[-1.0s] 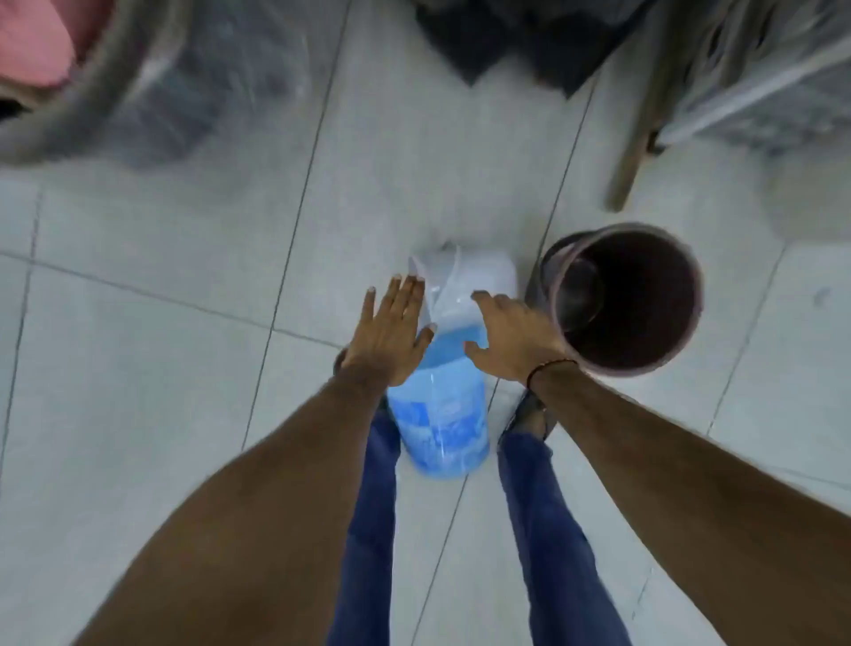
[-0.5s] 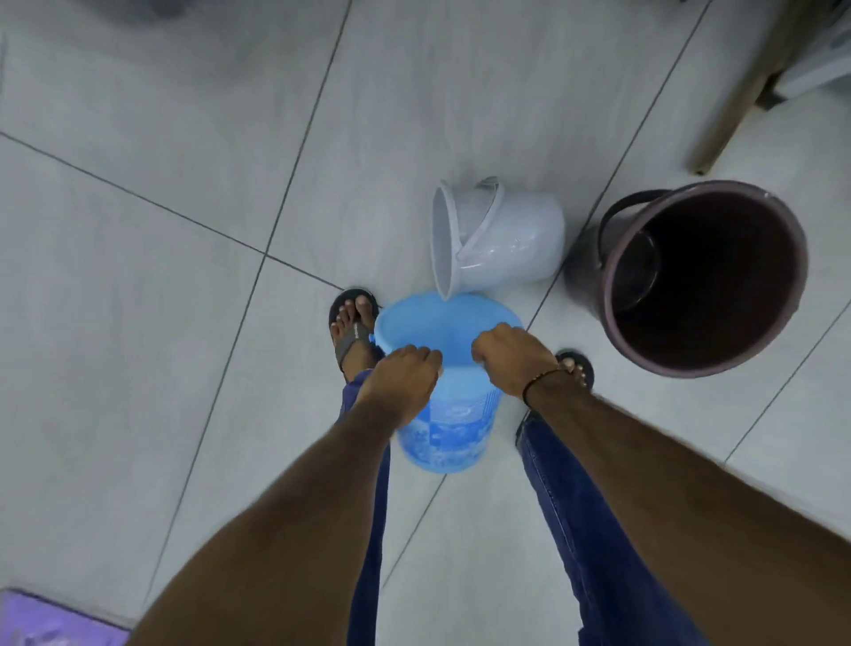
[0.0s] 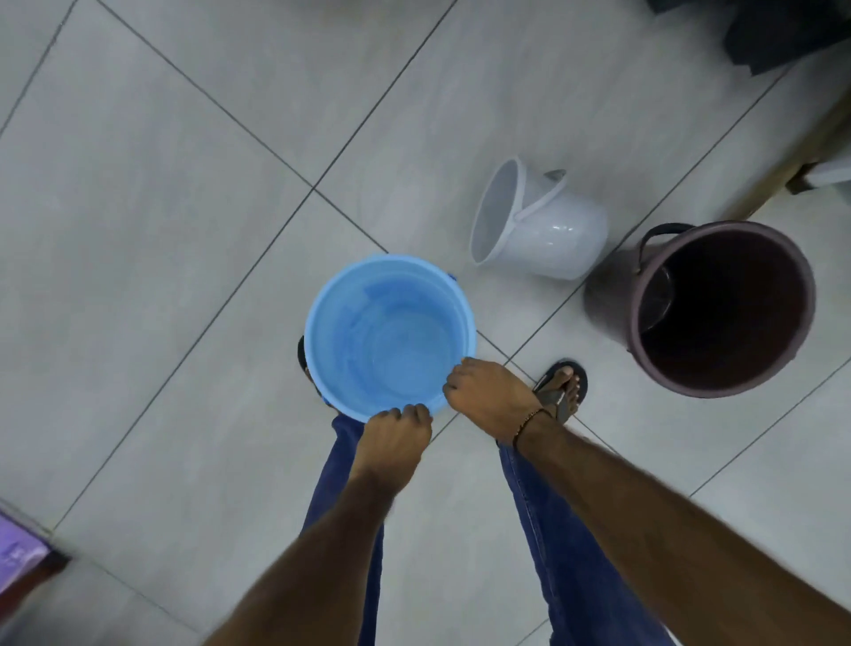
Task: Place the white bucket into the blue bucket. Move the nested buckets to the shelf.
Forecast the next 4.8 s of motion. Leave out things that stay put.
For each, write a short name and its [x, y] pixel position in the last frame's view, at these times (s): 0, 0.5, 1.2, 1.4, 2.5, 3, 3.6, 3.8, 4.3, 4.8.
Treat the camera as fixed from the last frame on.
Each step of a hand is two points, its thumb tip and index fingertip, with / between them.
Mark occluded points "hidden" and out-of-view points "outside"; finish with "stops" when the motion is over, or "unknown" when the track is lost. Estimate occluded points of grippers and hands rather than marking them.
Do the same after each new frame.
blue plastic bucket: [391, 338] [368, 354] [381, 325] [381, 325] [381, 325] [381, 325] [381, 325] [357, 381] [389, 387] outside
white plastic bucket: [539, 224] [539, 224] [537, 235] [521, 208] [525, 201] [368, 285] [396, 357] [392, 360] [397, 360] [670, 279]
left hand: [406, 445]/[408, 445] [415, 432]/[415, 413] [508, 242]/[507, 249] [523, 225]/[520, 232] [519, 257]/[504, 258] [377, 456]/[374, 465] [365, 443]/[365, 446] [327, 404]/[309, 387] [313, 353]/[307, 360] [678, 215]/[629, 251]
right hand: [473, 383]/[459, 390] [459, 386]/[450, 385] [520, 196]/[513, 199] [550, 183]/[541, 188] [575, 256]/[574, 262] [495, 397]/[487, 408] [419, 425]/[414, 415] [420, 391]/[431, 366] [458, 367]/[480, 371] outside

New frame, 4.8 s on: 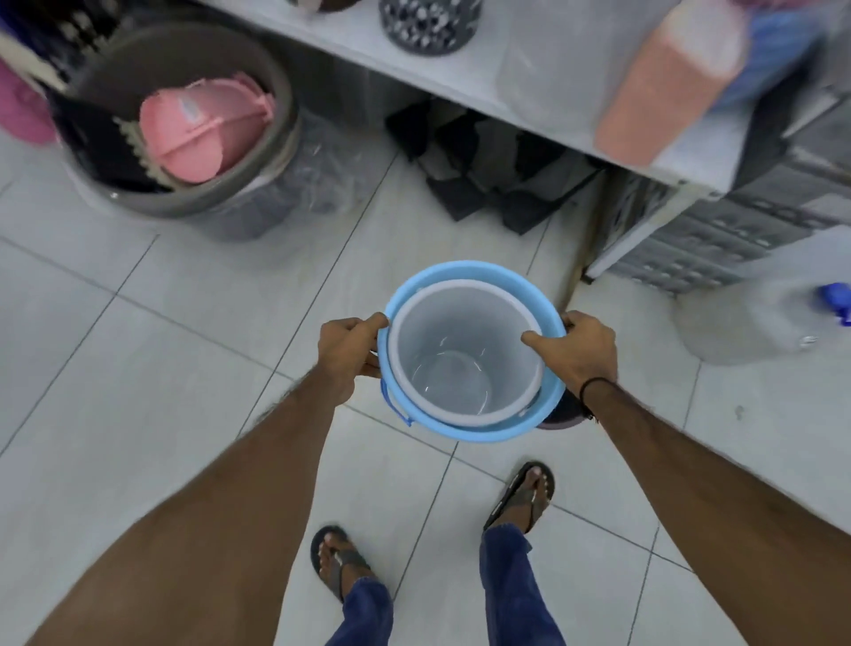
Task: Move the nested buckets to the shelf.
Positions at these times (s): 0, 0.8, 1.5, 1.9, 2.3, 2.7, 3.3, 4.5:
blue plastic bucket: [472, 352] [578, 365] [589, 364] [595, 373] [590, 381] [582, 370] [385, 57] outside
white plastic bucket: [464, 353] [570, 373] [578, 375] [584, 385] [577, 391] [566, 379] [378, 54] outside
dark brown bucket: [564, 413] [564, 413] [564, 413] [564, 413] [564, 413] [621, 345] outside outside
left hand: [387, 325]/[381, 343] [518, 367]/[514, 377] [550, 363]/[539, 375] [547, 386]/[527, 401] [544, 394]/[527, 399] [527, 373]/[510, 383] outside/[272, 72] outside
right hand: [523, 335]/[545, 340] [609, 357]/[620, 352] [620, 360]/[630, 352] [628, 371]/[639, 363] [621, 391]/[640, 376] [607, 378]/[619, 375] [466, 28]/[506, 55] outside

